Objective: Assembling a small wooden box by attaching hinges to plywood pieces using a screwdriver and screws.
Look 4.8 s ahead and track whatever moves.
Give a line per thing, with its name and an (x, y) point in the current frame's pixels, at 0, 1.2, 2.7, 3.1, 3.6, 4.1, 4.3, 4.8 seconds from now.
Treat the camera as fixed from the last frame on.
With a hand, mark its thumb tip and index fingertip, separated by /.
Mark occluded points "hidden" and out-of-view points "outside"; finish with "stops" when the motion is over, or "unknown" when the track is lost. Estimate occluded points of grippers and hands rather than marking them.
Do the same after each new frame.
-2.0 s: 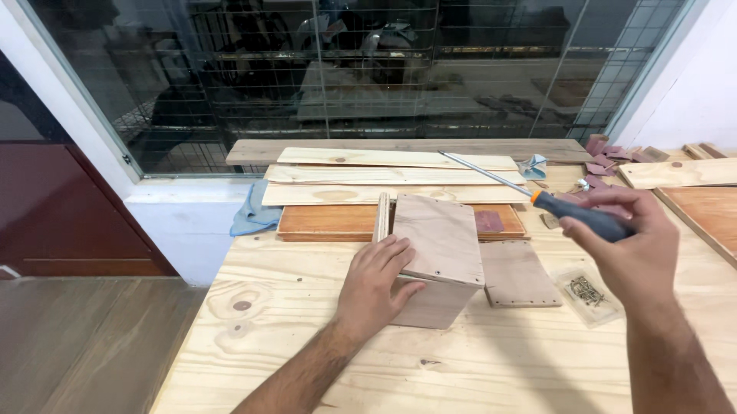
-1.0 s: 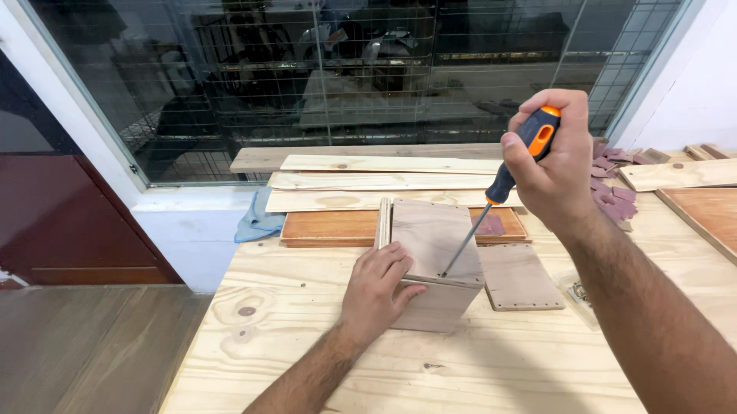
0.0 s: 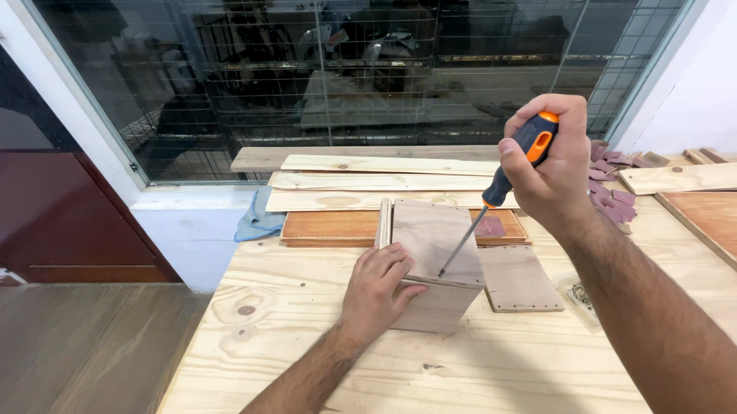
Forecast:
left hand: (427, 290)/(411, 265) (424, 288)/(412, 267) (409, 284)/(431, 271) (414, 284)/(431, 272) stops
right hand: (503, 139)/(529, 110) (485, 127)/(529, 131) (512, 155)/(500, 142) (520, 165)/(492, 140) (531, 158)/(506, 133) (516, 127)/(515, 132) (521, 141)/(504, 122) (521, 159)/(501, 131)

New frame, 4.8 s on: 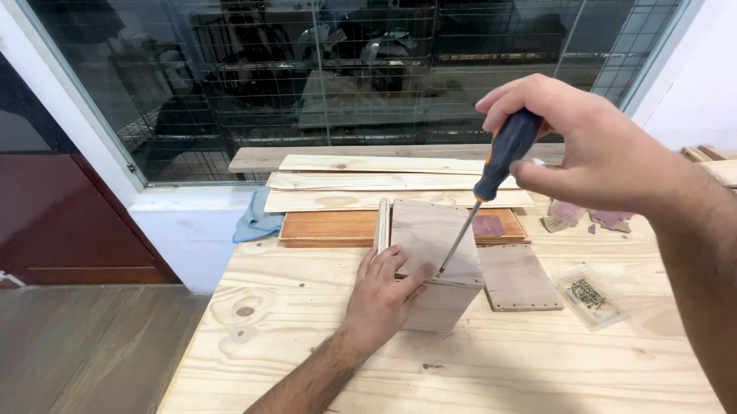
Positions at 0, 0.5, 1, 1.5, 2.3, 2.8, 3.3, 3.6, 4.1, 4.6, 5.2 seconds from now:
screwdriver with dark blue and orange handle: (481, 197) (540, 184) (530, 280) (477, 301) (476, 301) (476, 301) (476, 301) (476, 301) (476, 301) (474, 298) (489, 289)
partly assembled plywood box: (424, 292) (424, 292) (424, 292) (424, 292) (424, 292) (426, 292) (412, 265) (418, 261) (407, 260) (405, 263) (396, 267)
square plywood panel with screw holes: (435, 240) (435, 240) (435, 240) (435, 240) (435, 240) (448, 242) (538, 273) (522, 273) (517, 269) stops
small metal screw: (440, 273) (440, 271) (444, 271) (472, 339) hidden hidden hidden hidden hidden hidden hidden
left hand: (416, 281)/(431, 269) (440, 277)/(439, 270) (442, 279)/(440, 280) (465, 338)/(478, 338) (437, 299)/(433, 298) (421, 286)/(411, 257) (411, 288)/(399, 278) (416, 289)/(398, 285) (418, 291)/(402, 277) (367, 306)/(387, 273) (376, 291)/(358, 280)
right hand: (519, 156)/(498, 128) (585, 142)/(599, 139) (570, 279)/(590, 283) (485, 329)/(483, 322) (573, 285)/(577, 300) (482, 270)/(477, 285) (576, 291)/(575, 288) (554, 293)/(572, 292) (531, 299)/(547, 280) (487, 336)/(495, 306) (513, 313)/(512, 299)

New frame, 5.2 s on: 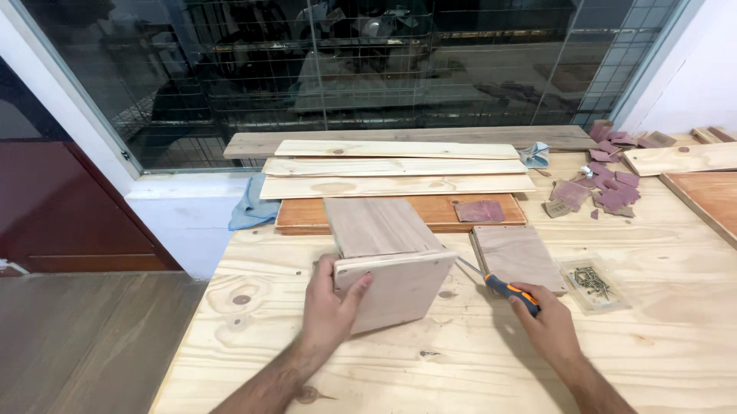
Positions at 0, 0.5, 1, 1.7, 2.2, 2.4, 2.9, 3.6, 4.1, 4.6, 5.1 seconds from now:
screwdriver with dark blue and orange handle: (489, 279) (512, 270) (517, 295) (518, 295) (520, 295) (517, 295) (518, 298) (519, 297) (519, 299) (521, 296) (517, 292)
partly assembled plywood box: (389, 262) (360, 259) (367, 260) stops
left hand: (373, 281)/(355, 270) (389, 304)/(376, 292) (420, 301)/(405, 317) (417, 303)/(397, 326) stops
right hand: (513, 301)/(512, 287) (560, 289)/(561, 283) (574, 304)/(572, 292) (575, 305)/(574, 294) (577, 306)/(576, 294) (576, 306)/(576, 294) (576, 309)/(577, 296) (579, 307)/(579, 295) (578, 316)/(583, 299) (587, 303)/(579, 292) (586, 290)/(572, 287)

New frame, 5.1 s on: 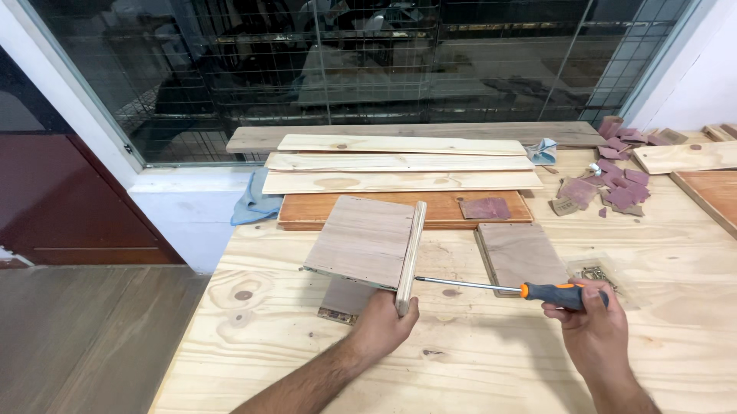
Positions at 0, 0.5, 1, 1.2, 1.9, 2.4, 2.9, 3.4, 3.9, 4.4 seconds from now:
screwdriver with dark blue and orange handle: (524, 291) (527, 293) (529, 290) (527, 297) (526, 293) (524, 295) (525, 295) (547, 284) (469, 291) (484, 318)
right hand: (593, 289)/(579, 286) (595, 305)/(593, 290) (589, 313)/(591, 291) (599, 305)/(584, 281) (583, 307)/(590, 284) (594, 296)/(581, 283) (596, 295)/(585, 276) (598, 296)/(593, 285) (491, 320)/(498, 298) (418, 275)/(419, 304)

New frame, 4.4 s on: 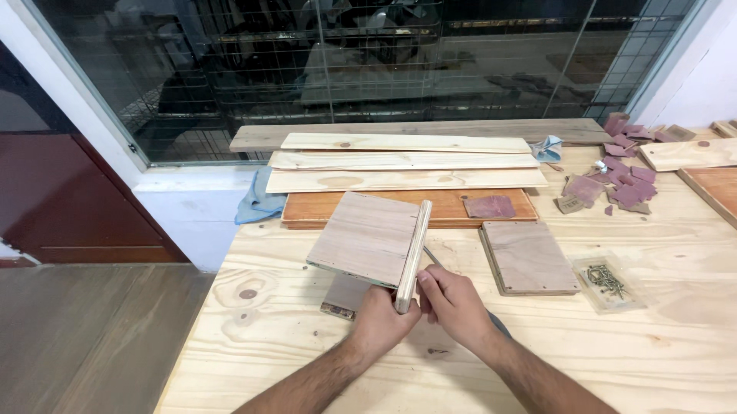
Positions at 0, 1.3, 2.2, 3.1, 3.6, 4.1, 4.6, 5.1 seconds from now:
screwdriver with dark blue and orange handle: (491, 317) (488, 270) (526, 229) stops
left hand: (414, 306)/(410, 314) (415, 304)/(398, 319) (414, 304)/(394, 319) (414, 305)/(396, 318) (414, 303)/(393, 317) (412, 305)/(403, 307) (412, 305)/(412, 280) (415, 305)/(400, 313)
right hand: (424, 274)/(425, 304) (515, 289)/(519, 274) (588, 227)/(589, 226) (587, 230)/(588, 230) (580, 226)/(576, 226) (582, 229)/(578, 218) (578, 224)/(573, 225) (576, 227)/(574, 227)

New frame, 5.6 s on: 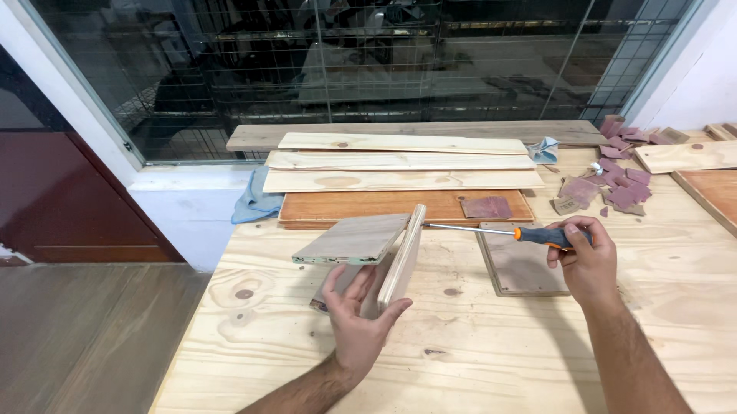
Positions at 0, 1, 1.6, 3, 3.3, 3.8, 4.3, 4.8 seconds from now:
screwdriver with dark blue and orange handle: (517, 233) (519, 234) (515, 241) (518, 241) (519, 241) (520, 239) (519, 242) (521, 261)
left hand: (406, 305)/(350, 269) (400, 296)/(378, 258) (404, 296)/(386, 262) stops
right hand: (570, 227)/(569, 228) (570, 241)/(571, 231) (565, 242)/(562, 239) (570, 247)/(572, 238) (567, 255)/(568, 240) (570, 255)/(571, 234) (572, 258)/(570, 238) (547, 264)/(542, 263)

